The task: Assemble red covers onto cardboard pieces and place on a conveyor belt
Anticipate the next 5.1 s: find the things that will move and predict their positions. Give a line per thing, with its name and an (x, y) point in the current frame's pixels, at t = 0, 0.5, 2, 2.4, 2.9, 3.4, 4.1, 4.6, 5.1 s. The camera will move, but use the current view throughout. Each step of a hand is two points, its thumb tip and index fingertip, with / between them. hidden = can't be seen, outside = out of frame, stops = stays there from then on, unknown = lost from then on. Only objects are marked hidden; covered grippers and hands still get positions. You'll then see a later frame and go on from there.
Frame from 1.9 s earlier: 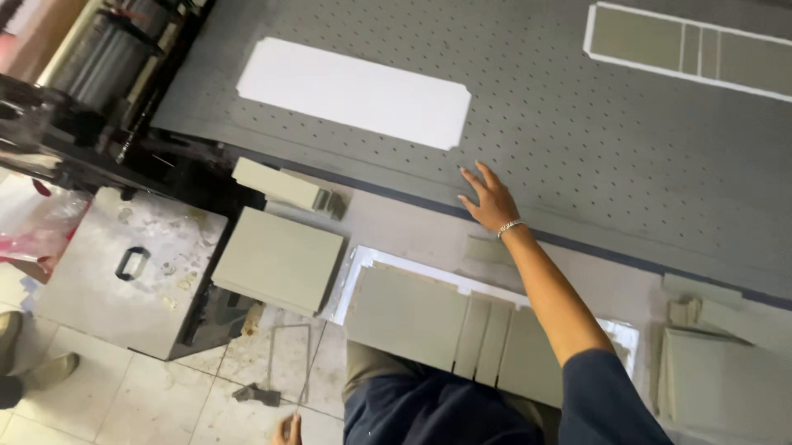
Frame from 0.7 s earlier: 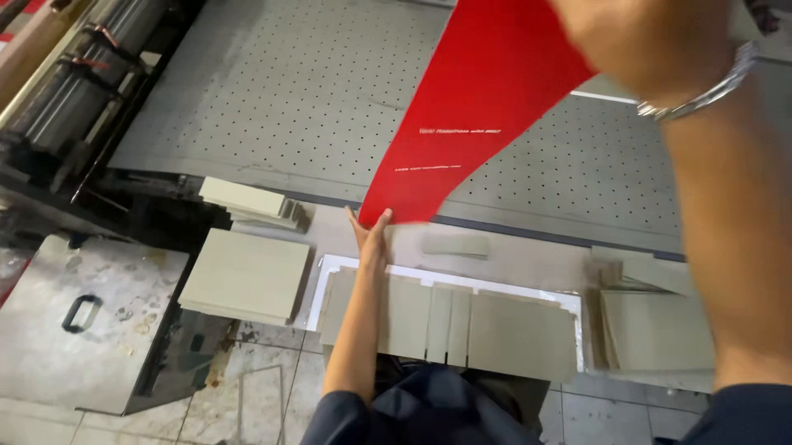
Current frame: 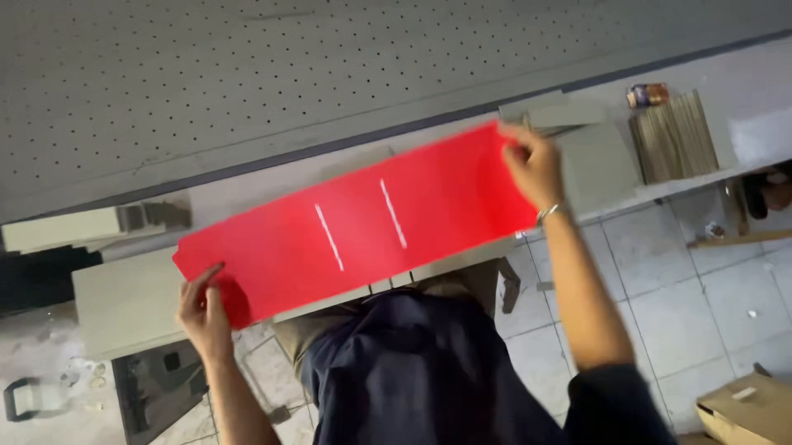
red cover sheet with white back: (361, 225) (380, 259) (381, 257) (380, 254) (380, 254) (381, 250) (379, 255) (382, 252) (382, 250)
left hand: (209, 284)/(219, 266) (235, 304)/(242, 272) (247, 295)/(243, 263) (246, 292)/(243, 262) (253, 284)/(241, 254) (325, 246)/(303, 228) (308, 247)/(286, 230) (290, 244)/(259, 224) (299, 251)/(273, 229)
right hand: (510, 147)/(501, 128) (497, 207)/(496, 196) (492, 203)/(497, 194) (490, 204)/(494, 196) (491, 205)/(495, 198) (473, 207)/(490, 199) (444, 203)/(458, 172) (436, 206)/(449, 180) (429, 222)/(440, 188)

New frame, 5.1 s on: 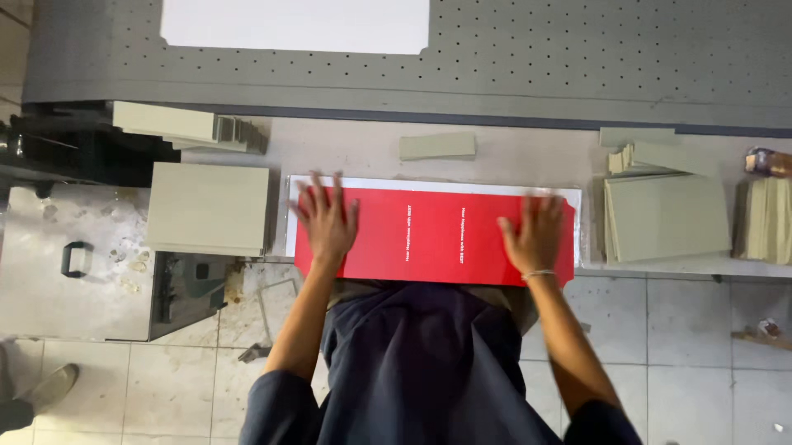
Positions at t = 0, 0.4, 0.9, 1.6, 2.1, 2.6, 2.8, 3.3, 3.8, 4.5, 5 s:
red cover sheet with white back: (436, 235) (441, 266) (447, 277) (448, 177) (438, 26) (696, 24) stops
large grey cardboard panel: hidden hidden hidden hidden (659, 224) (659, 224) (659, 224) (652, 228) (661, 227) (514, 239) (513, 237)
left hand: (360, 209)/(343, 180) (415, 277)/(439, 266) (408, 261)/(425, 251) (281, 193)/(287, 186) (302, 24)/(273, 18) (367, 205)/(360, 207) (369, 225)/(359, 224) (375, 227)/(369, 215) (369, 229)/(368, 215) (322, 223)/(320, 209) (243, 268)/(236, 212)
right hand: (493, 222)/(518, 193) (447, 275)/(435, 251) (476, 260)/(456, 241) (591, 198)/(595, 188) (558, 47)/(587, 28) (556, 144)/(554, 138) (592, 199)/(602, 190) (654, 279)/(642, 240) (663, 277)/(646, 247) (494, 265)/(479, 257) (498, 267)/(478, 255)

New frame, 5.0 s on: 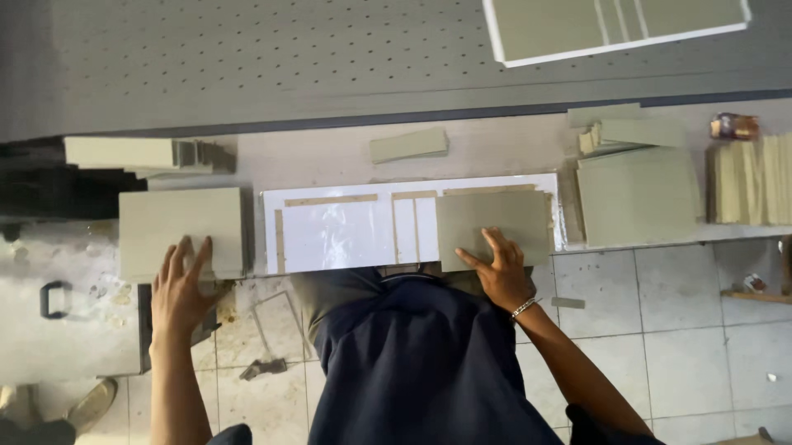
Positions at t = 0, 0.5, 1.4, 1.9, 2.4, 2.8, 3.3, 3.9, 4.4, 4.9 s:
large grey cardboard panel: (181, 232) (236, 235) (336, 239) stops
narrow grey cardboard strip: (408, 145) (408, 145) (408, 145) (401, 144) (450, 143) (446, 217) (429, 230) (428, 232) stops
narrow grey cardboard strip: hidden hidden hidden hidden (406, 147) (403, 173) (400, 235) stops
left hand: (224, 294)/(210, 239) (261, 268)/(276, 249) (359, 278)/(370, 257) (392, 176)/(373, 132) (392, 165)/(393, 139) (389, 212)/(390, 171) (415, 260)/(409, 234) (411, 257)/(414, 233) (411, 257)/(412, 234) (411, 253)/(410, 218)
right hand: (480, 262)/(459, 253) (462, 280)/(457, 251) (460, 266)/(457, 249) (418, 165)/(409, 126) (458, 163)/(464, 138) (445, 236)/(455, 212) (427, 254)/(435, 232) (425, 253)/(432, 229) (423, 251)/(431, 230) (424, 237)/(420, 208)

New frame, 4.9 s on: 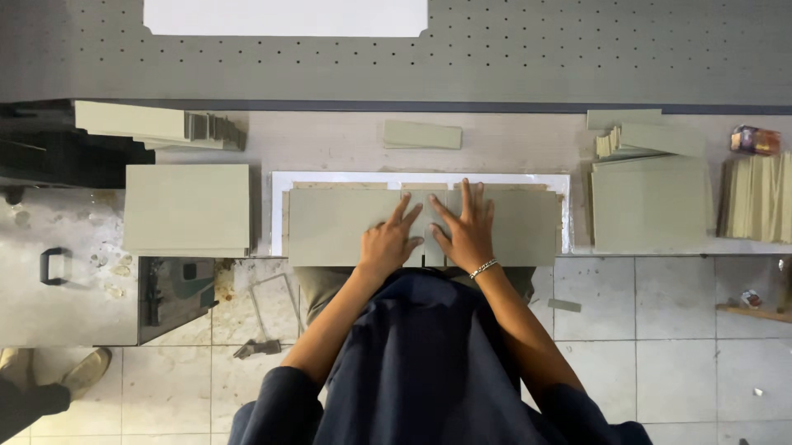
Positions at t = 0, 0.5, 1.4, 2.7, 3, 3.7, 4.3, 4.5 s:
red cover sheet with white back: (285, 17) (285, 17) (285, 17) outside (512, 60) (442, 227) (439, 224) (433, 225)
left hand: (419, 241)/(420, 206) (412, 224)/(422, 193) (367, 244)/(369, 221) (380, 76)/(336, 32) (312, 141)/(287, 84) (273, 231)/(289, 200) stops
right hand: (433, 227)/(431, 197) (433, 222)/(442, 186) (517, 79)/(536, 23) unknown

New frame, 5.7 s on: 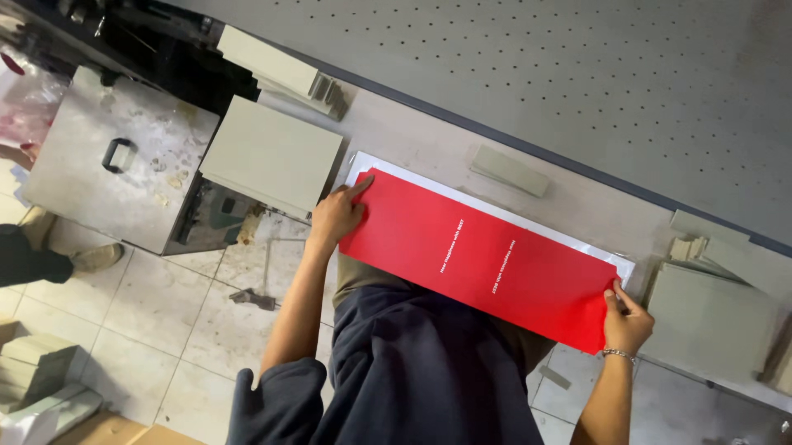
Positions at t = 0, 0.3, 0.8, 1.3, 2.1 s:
left hand: (355, 207)/(370, 176) (355, 207)/(370, 177) (389, 201)/(379, 173) (427, 213)/(424, 186) (406, 191)/(397, 160)
right hand: (610, 293)/(618, 284) (610, 293)/(618, 285) (522, 247)/(548, 234) (572, 258)/(608, 241) (444, 239)/(462, 210)

